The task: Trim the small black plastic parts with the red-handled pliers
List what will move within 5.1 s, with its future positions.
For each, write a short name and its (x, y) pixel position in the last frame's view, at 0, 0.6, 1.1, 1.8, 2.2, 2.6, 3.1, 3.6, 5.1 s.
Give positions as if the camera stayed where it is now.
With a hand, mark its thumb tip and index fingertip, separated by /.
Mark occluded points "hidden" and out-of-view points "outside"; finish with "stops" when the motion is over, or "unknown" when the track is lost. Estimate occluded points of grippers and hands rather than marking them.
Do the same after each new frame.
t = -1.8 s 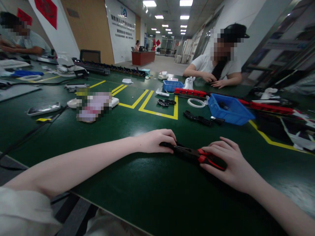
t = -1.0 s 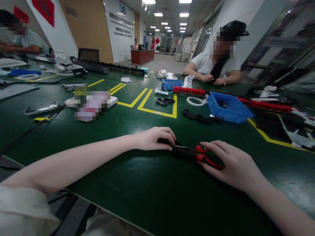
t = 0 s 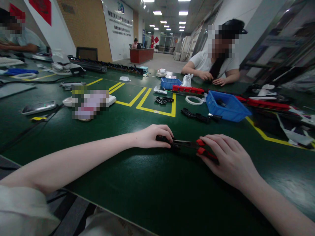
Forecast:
red-handled pliers: (198, 147) (198, 149) (196, 150) (211, 141) (203, 140) (205, 144) (208, 151) (202, 153) (204, 157)
small black plastic part: (168, 141) (168, 142) (168, 143) (170, 144) (171, 144) (171, 144) (171, 147) (169, 147) (172, 143)
left hand: (169, 147)/(171, 146) (168, 148)/(170, 146) (168, 150)/(169, 147) (215, 171)/(216, 164) outside (277, 228)/(259, 218) (176, 155)/(177, 140) (170, 151)/(173, 148) (160, 121)/(162, 117)
right hand: (203, 152)/(199, 138) (200, 155)/(200, 143) (198, 156)/(200, 144) (206, 145)/(209, 132) (203, 145)/(209, 134) (206, 149)/(210, 136) (207, 156)/(209, 140) (203, 159)/(202, 142) (206, 162)/(204, 143)

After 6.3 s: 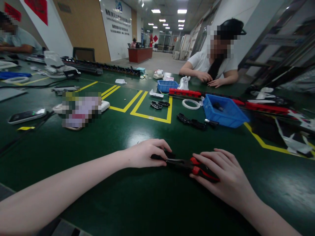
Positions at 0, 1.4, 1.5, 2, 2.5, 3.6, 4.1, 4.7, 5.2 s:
right hand: (196, 171)/(194, 155) (198, 168)/(196, 159) (201, 165)/(198, 158) (204, 164)/(199, 158) (204, 163)/(200, 159) (201, 164)/(197, 160) (201, 165)/(196, 159) stops

